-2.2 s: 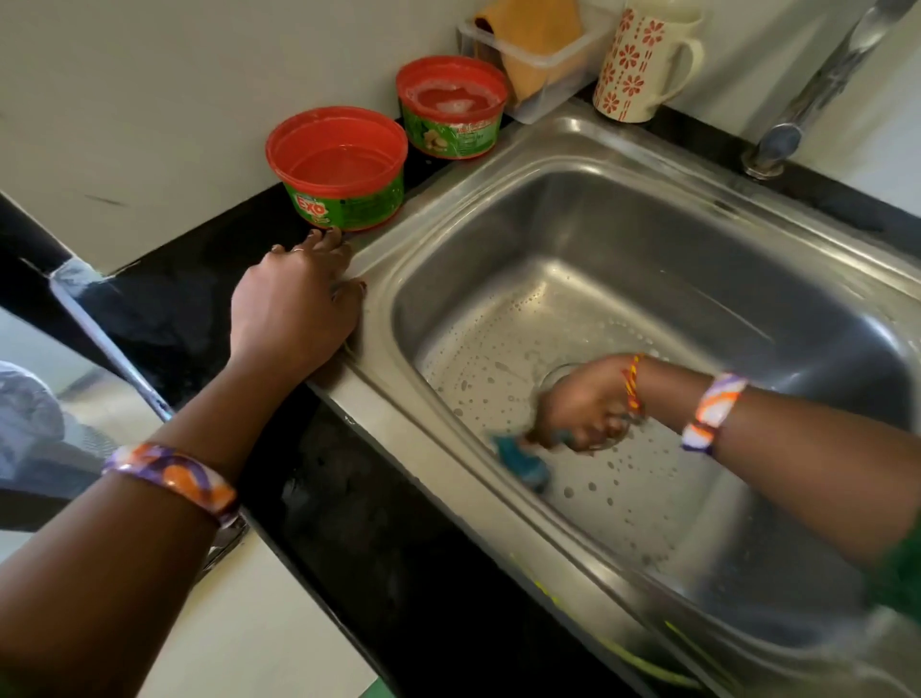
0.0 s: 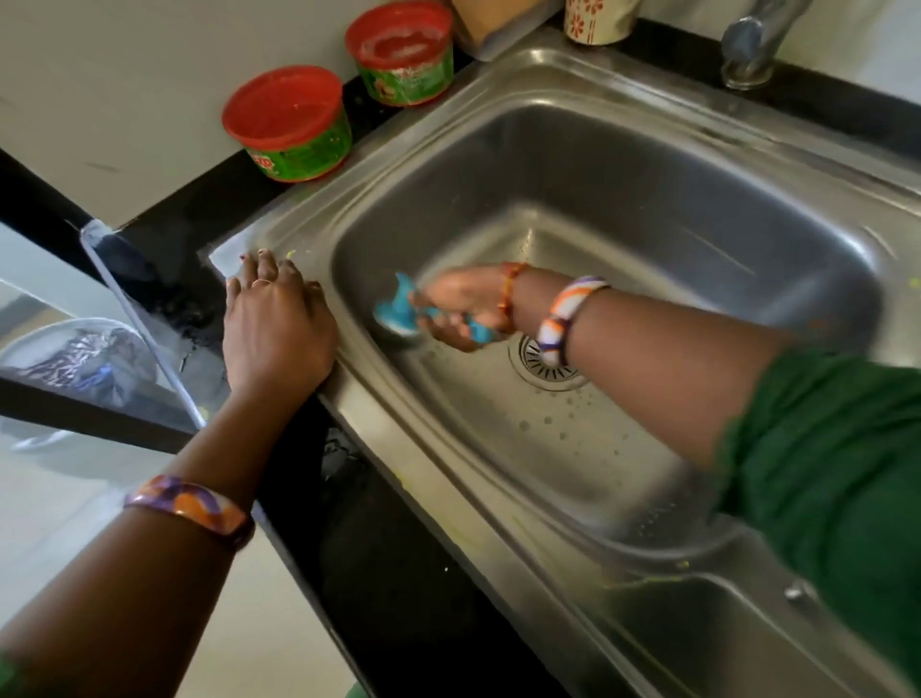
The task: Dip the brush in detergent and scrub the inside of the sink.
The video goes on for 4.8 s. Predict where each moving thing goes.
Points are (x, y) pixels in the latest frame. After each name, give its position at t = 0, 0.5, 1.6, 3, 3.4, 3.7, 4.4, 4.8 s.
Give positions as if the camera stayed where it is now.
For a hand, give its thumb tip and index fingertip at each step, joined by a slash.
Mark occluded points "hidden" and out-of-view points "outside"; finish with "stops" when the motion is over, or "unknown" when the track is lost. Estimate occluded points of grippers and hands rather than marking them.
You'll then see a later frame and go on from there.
blue scrub brush: (404, 308) (465, 410) (598, 489) (428, 355) (431, 379) (437, 362) (520, 425) (642, 474)
right hand: (438, 297)/(451, 312) (464, 394)/(489, 399) (594, 479)/(613, 476) (451, 364)/(475, 382) (473, 367)/(492, 400) (452, 351)/(473, 384) (505, 385)/(544, 417) (666, 481)/(684, 481)

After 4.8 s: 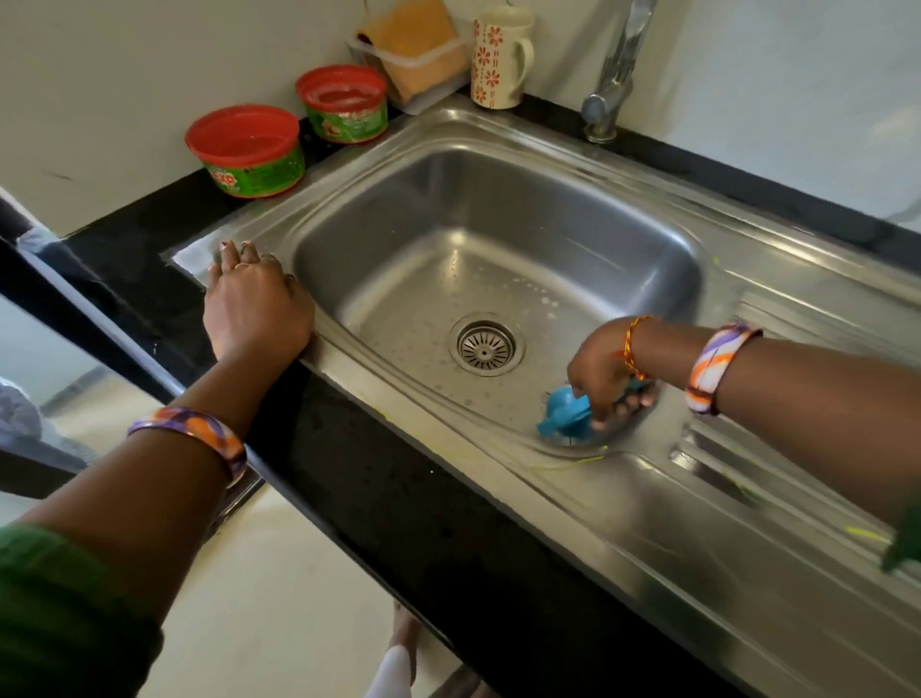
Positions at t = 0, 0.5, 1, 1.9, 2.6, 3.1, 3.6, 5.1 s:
blue scrub brush: (568, 412) (579, 379) (558, 415) (524, 407) (415, 343) (442, 365) (376, 324) (440, 394)
left hand: (278, 276)/(254, 258) (280, 277)/(254, 254) (282, 279)/(256, 253) (289, 280)/(266, 260) (286, 278)/(272, 266) (283, 282)/(268, 271) (282, 282)/(270, 269) (281, 277)/(267, 260)
right hand: (586, 414)/(598, 409) (584, 357)/(588, 348) (544, 394)/(554, 394) (531, 391)/(542, 402) (452, 343)/(461, 359) (461, 354)/(469, 368) (435, 344)/(447, 346) (474, 365)/(496, 376)

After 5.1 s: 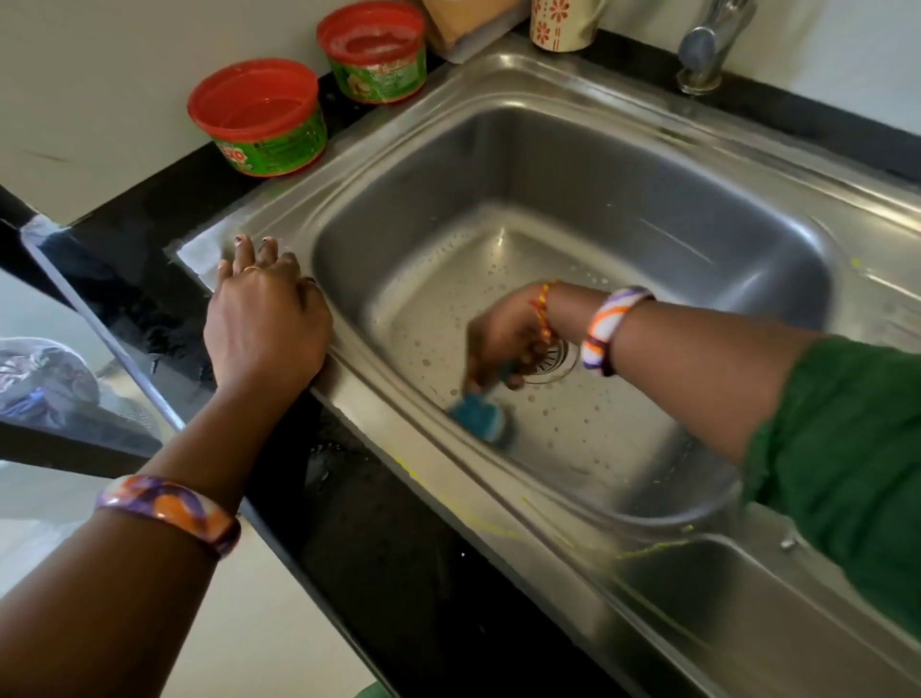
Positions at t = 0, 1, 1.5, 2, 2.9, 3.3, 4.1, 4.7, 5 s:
blue scrub brush: (478, 413) (472, 393) (580, 263) (412, 302) (461, 267) (566, 258) (683, 325) (618, 220) (699, 288)
left hand: (294, 279)/(280, 256) (297, 272)/(282, 257) (297, 268)/(276, 244) (293, 268)/(271, 243) (297, 270)/(276, 242) (299, 273)/(282, 251) (345, 272)/(329, 236) (376, 216)/(366, 205) (382, 216)/(370, 198)
right hand: (520, 383)/(544, 395) (455, 368)/(477, 370) (595, 268)/(605, 262) (440, 305)/(446, 315) (457, 283)/(451, 275) (588, 271)/(591, 264) (685, 304)/(693, 299) (622, 207)/(620, 197) (710, 271)/(708, 263)

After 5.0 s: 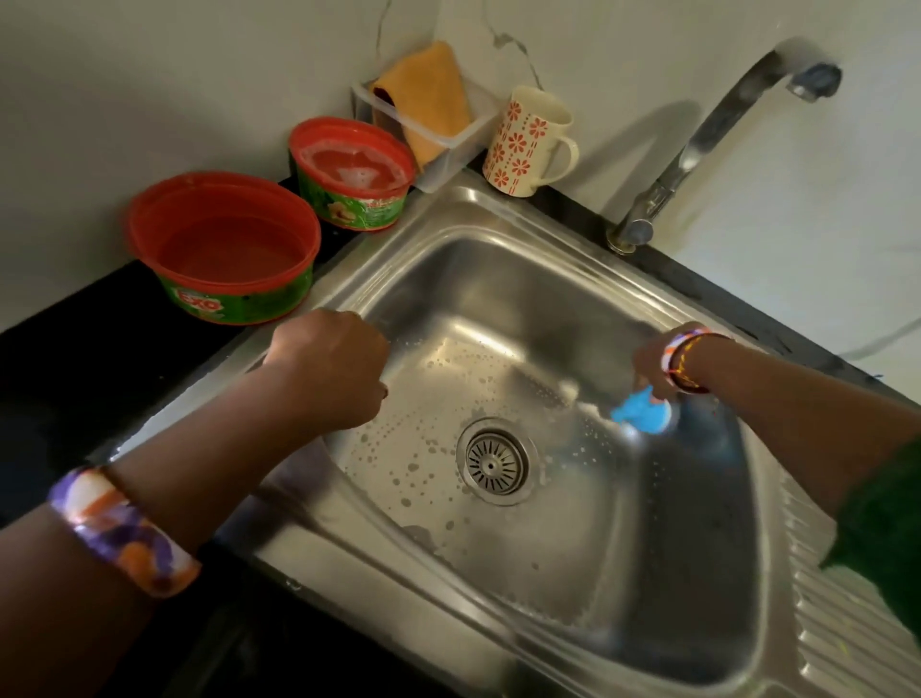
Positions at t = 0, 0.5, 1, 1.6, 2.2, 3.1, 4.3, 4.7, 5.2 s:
blue scrub brush: (643, 412) (550, 204) (338, 141) (370, 104) (624, 330) (593, 377) (624, 419) (653, 414) (678, 435)
left hand: (392, 370)/(363, 341) (403, 362)/(376, 340) (382, 358)/(365, 339) (371, 361)/(364, 337) (589, 537)/(554, 454) (511, 535)/(474, 496) (517, 540)/(477, 496) (531, 544)/(489, 501) (531, 555)/(490, 517)
right hand: (656, 402)/(642, 388) (594, 187)/(580, 167) (366, 149)/(360, 128) (410, 116)/(399, 85) (675, 344)/(643, 306) (610, 359)/(586, 343) (628, 394)/(616, 378) (667, 379)/(662, 361) (696, 419)/(685, 391)

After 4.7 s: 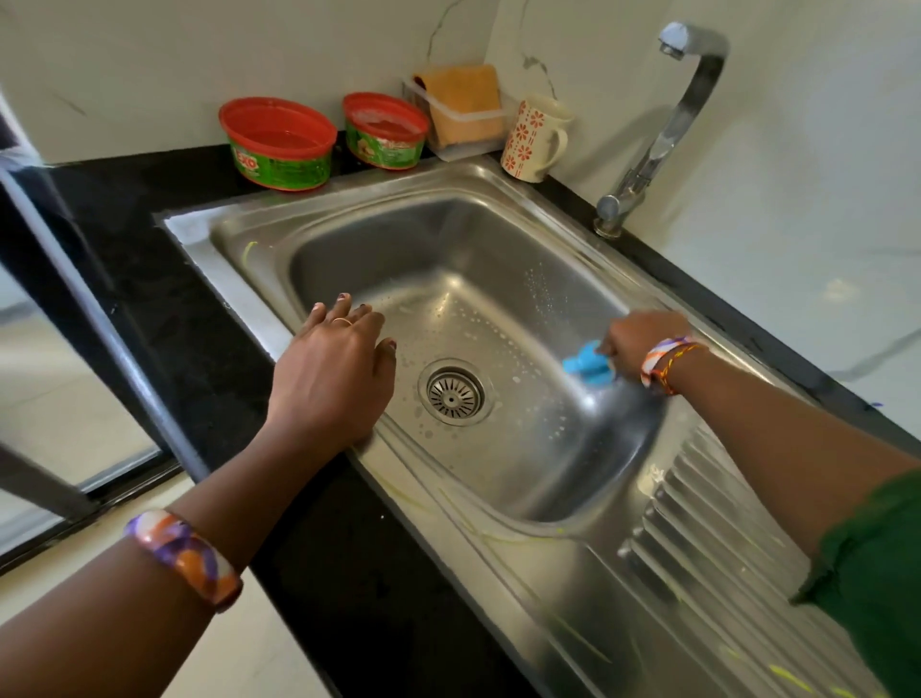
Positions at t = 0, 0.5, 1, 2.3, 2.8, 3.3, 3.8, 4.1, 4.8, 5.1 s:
blue scrub brush: (590, 364) (611, 389) (601, 316) (481, 264) (474, 273) (426, 251) (425, 224) (369, 245) (376, 102) (401, 32)
left hand: (387, 335)/(378, 316) (383, 339)/(374, 325) (387, 336)/(380, 319) (349, 229)/(356, 212) (343, 230)/(354, 219) (340, 213)/(353, 215) (332, 211)/(354, 214) (331, 206)/(357, 204) (285, 211)/(302, 220) (284, 217)/(309, 223)
right hand: (601, 327)/(609, 320) (624, 370)/(626, 351) (620, 320)/(640, 327) (504, 276)/(501, 267) (491, 269)/(489, 256) (446, 261)/(440, 259) (449, 236)/(439, 230) (408, 251)/(392, 260) (390, 100)/(408, 110) (404, 61)/(417, 80)

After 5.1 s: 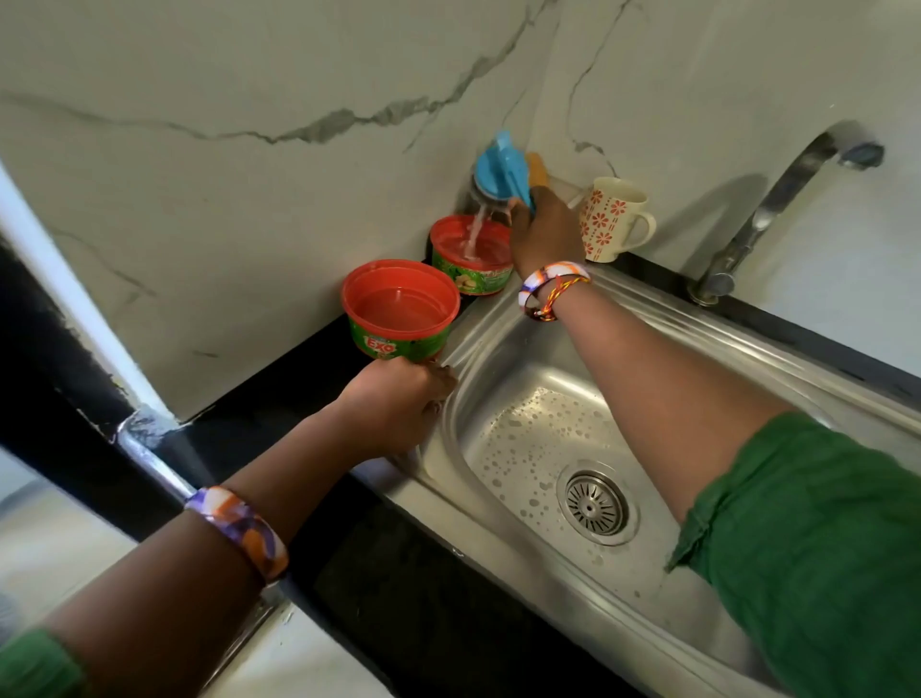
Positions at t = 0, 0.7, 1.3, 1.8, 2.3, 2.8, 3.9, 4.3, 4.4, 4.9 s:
blue scrub brush: (504, 168) (519, 181) (634, 377) (659, 303) (752, 345) (735, 336) (610, 273) (801, 362) (831, 375) (661, 302)
left hand: (434, 395)/(449, 388) (435, 392)/(458, 378) (437, 391)/(455, 377) (512, 345)/(508, 324) (502, 328)/(507, 325) (496, 332)/(504, 335) stops
right hand: (516, 198)/(520, 208) (544, 206)/(532, 227) (638, 390)/(641, 407) (641, 313)/(628, 320) (734, 355)/(740, 369) (731, 351)/(733, 363) (600, 286)/(601, 297) (790, 377)/(791, 394) (808, 380)/(809, 400) (679, 327)/(670, 344)

